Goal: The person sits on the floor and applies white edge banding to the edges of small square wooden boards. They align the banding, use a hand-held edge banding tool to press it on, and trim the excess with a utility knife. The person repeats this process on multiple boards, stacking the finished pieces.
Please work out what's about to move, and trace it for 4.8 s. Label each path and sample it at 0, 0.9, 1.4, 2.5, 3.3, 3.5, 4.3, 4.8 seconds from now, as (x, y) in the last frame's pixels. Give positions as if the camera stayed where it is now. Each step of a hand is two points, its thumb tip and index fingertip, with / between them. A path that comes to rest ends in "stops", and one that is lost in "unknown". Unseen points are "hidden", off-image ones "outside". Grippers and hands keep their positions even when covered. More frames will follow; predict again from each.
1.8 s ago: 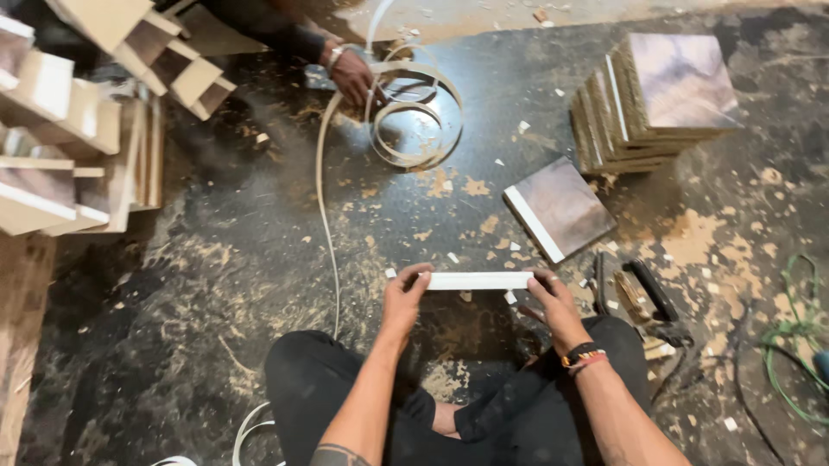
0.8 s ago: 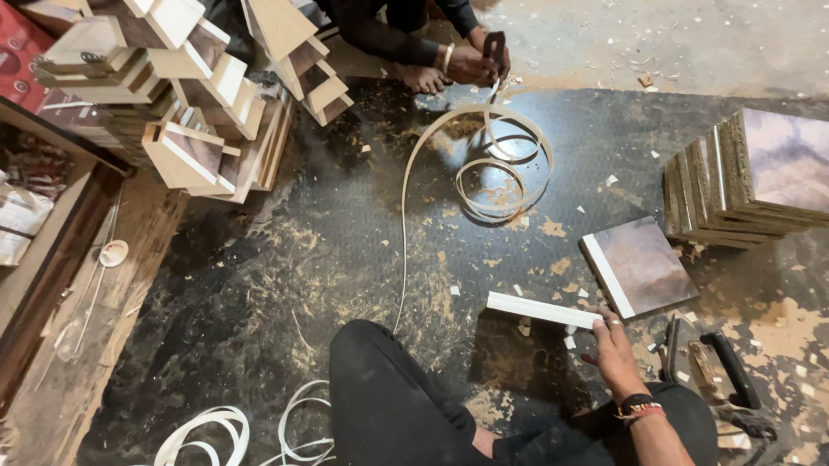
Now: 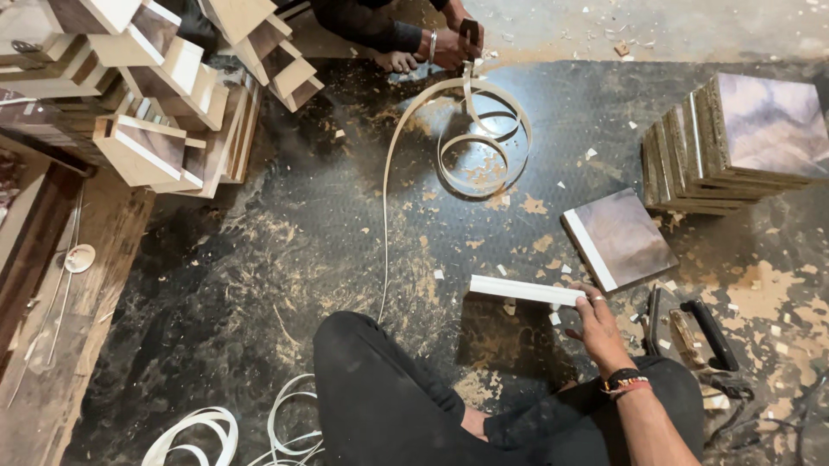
square laminated board with white edge: (523, 300) (516, 303) (514, 304) (510, 307) (504, 314) (498, 313) (513, 310) (515, 309)
left hand: (607, 314)/(589, 281) (459, 286)/(458, 278) (458, 280)/(460, 275) (452, 294)/(457, 292) (481, 308)/(465, 306) (479, 310)/(468, 309) (486, 300)/(476, 301) (484, 299)/(477, 300)
right hand: (578, 295)/(569, 284) (571, 302)/(563, 291) (570, 305)/(561, 294) (567, 302)/(559, 291) (489, 316)/(530, 286) (492, 314)/(532, 288) (499, 302)/(508, 293) (551, 295)/(558, 292)

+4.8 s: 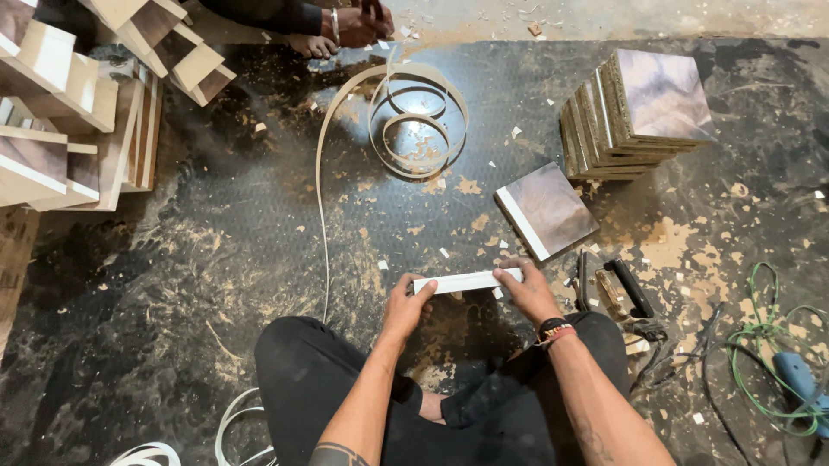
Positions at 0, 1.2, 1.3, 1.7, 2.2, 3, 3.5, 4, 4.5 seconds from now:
square laminated board with white edge: (465, 289) (459, 286) (460, 285) (475, 290) (477, 293) (455, 306) (459, 304) (472, 302) (467, 295)
left hand: (434, 283)/(428, 285) (438, 278)/(417, 268) (443, 273)/(424, 255) (456, 261)/(445, 255) (477, 259)/(463, 267) (438, 269)/(432, 266) (429, 270)/(418, 265) (467, 269)/(447, 268) (445, 262)/(440, 277)
right hand: (496, 271)/(502, 266) (502, 289)/(486, 266) (493, 291)/(481, 265) (483, 298)/(484, 273) (477, 304)/(483, 276) (450, 270)/(458, 254) (483, 267)/(486, 272) (487, 270)/(489, 274) (481, 267)/(480, 255)

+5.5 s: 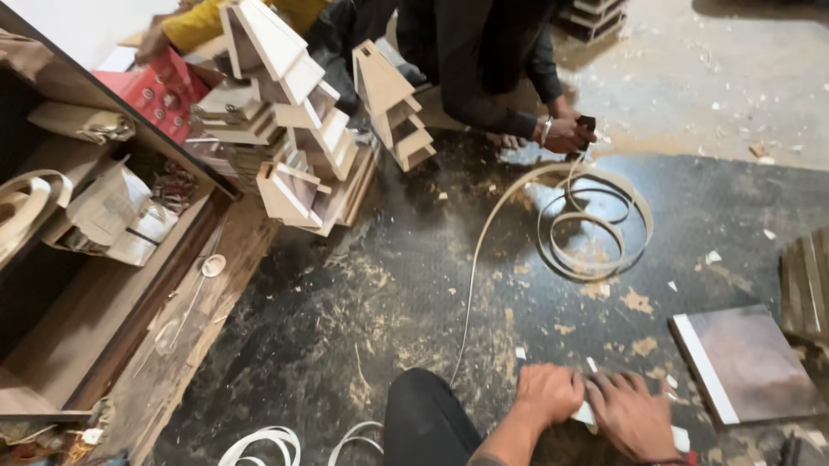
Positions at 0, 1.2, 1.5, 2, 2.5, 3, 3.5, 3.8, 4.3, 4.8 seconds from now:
square laminated board with white edge: (586, 417) (609, 433) (624, 433) (597, 435) (586, 433) (599, 425) (585, 422) (609, 426) (618, 432) (585, 410)
left hand: (577, 378)/(567, 388) (559, 388)/(552, 355) (591, 390)/(577, 363) (551, 379)/(538, 379) (553, 382)/(548, 379) (568, 378)/(562, 381) (576, 379)/(567, 386) (577, 378)/(567, 380) (603, 404)/(583, 403) (546, 374)/(531, 383)
right hand: (601, 403)/(598, 382) (601, 403)/(609, 412) (606, 399)/(611, 410) (613, 402)/(621, 420) (587, 401)/(597, 402) (622, 402)/(635, 389) (590, 392)/(596, 364) (640, 401)/(648, 395) (626, 413)/(634, 419) (586, 398)/(589, 395)

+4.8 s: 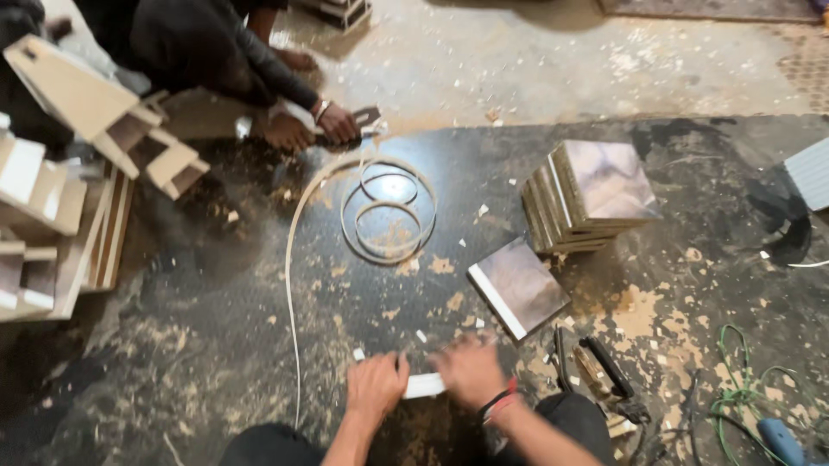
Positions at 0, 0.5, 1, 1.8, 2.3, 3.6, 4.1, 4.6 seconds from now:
square laminated board with white edge: (426, 388) (431, 392) (451, 398) (443, 394) (442, 243) stops
long loose strip of white edge banding: (332, 168) (332, 168) (332, 168) (332, 168) (316, 195) (348, 276) (348, 275) (345, 254)
coiled roll of white edge banding: hidden hidden hidden hidden (224, 70) (224, 70) (198, 442) outside
left hand: (402, 356)/(393, 371) (405, 354)/(399, 367) (417, 359)/(410, 366) (398, 396)/(388, 381) (339, 402)/(333, 384) outside outside outside
right hand: (438, 361)/(440, 356) (443, 357)/(454, 344) (479, 329)/(483, 328) (479, 371)/(475, 366) (474, 309)/(480, 301) (469, 435)/(463, 428) (467, 409)/(467, 399) (426, 356)/(416, 328)

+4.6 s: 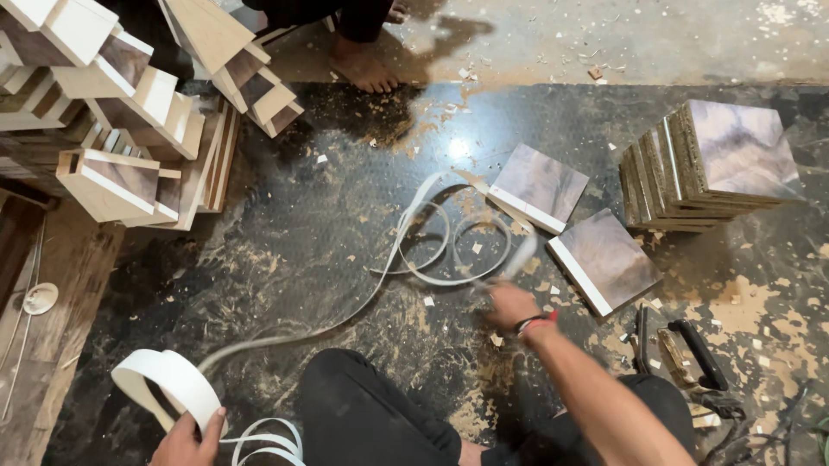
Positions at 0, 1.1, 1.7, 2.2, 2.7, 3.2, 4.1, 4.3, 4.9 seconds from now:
long loose strip of white edge banding: (417, 205) (377, 184) (457, 199) (502, 217) (505, 258) (523, 257) (521, 254) (493, 241) (470, 252)
coiled roll of white edge banding: (168, 392) (229, 354) (203, 258) (353, 315) (259, 270) (268, 341) stops
left hand: (226, 405)/(213, 400) (263, 356)/(263, 346) (202, 287)/(210, 263) (347, 313)/(342, 304) (300, 301)/(290, 291) (436, 334)/(438, 301) (347, 339)/(349, 316) (464, 375)/(468, 339) (446, 369)/(443, 363)
right hand: (485, 314)/(478, 286) (521, 371)/(534, 328) (789, 356)/(778, 349) (789, 389)/(793, 378) (780, 383)/(799, 370) (576, 370)/(570, 339) (577, 386)/(576, 359) (551, 403)/(548, 380) (543, 389)/(541, 378)

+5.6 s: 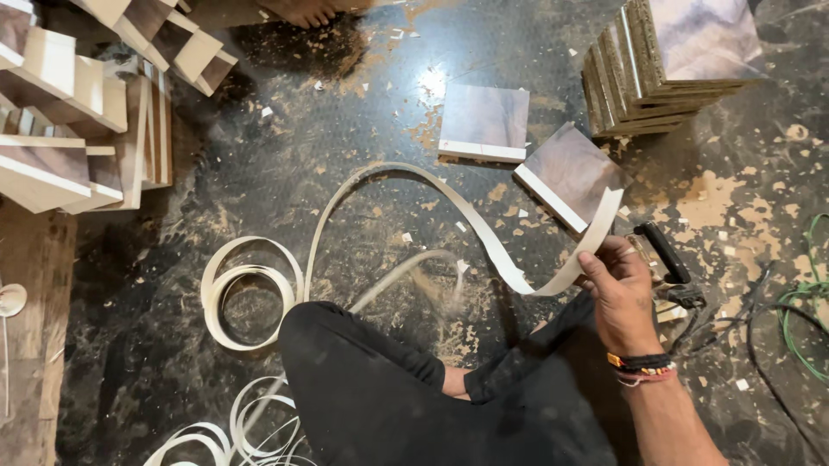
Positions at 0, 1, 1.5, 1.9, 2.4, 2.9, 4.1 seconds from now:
square laminated board with white edge: (571, 176) (565, 177) (515, 223) (492, 288) (485, 284) (482, 274) (487, 265)
long loose strip of white edge banding: (421, 173) (377, 281) (315, 273) (309, 260) (348, 292) (358, 282) (356, 272)
left hand: (233, 445)/(222, 441) (226, 269)/(226, 234) (102, 217)/(70, 203) (409, 253)/(407, 221) (466, 286)/(466, 260) (476, 274)/(475, 253) (450, 270)/(447, 246)
right hand: (586, 255)/(589, 244) (531, 234)/(551, 215) (508, 277)/(510, 256) (538, 274)/(536, 257) (523, 284)/(518, 265) (498, 273)/(500, 250) (530, 255)/(526, 238)

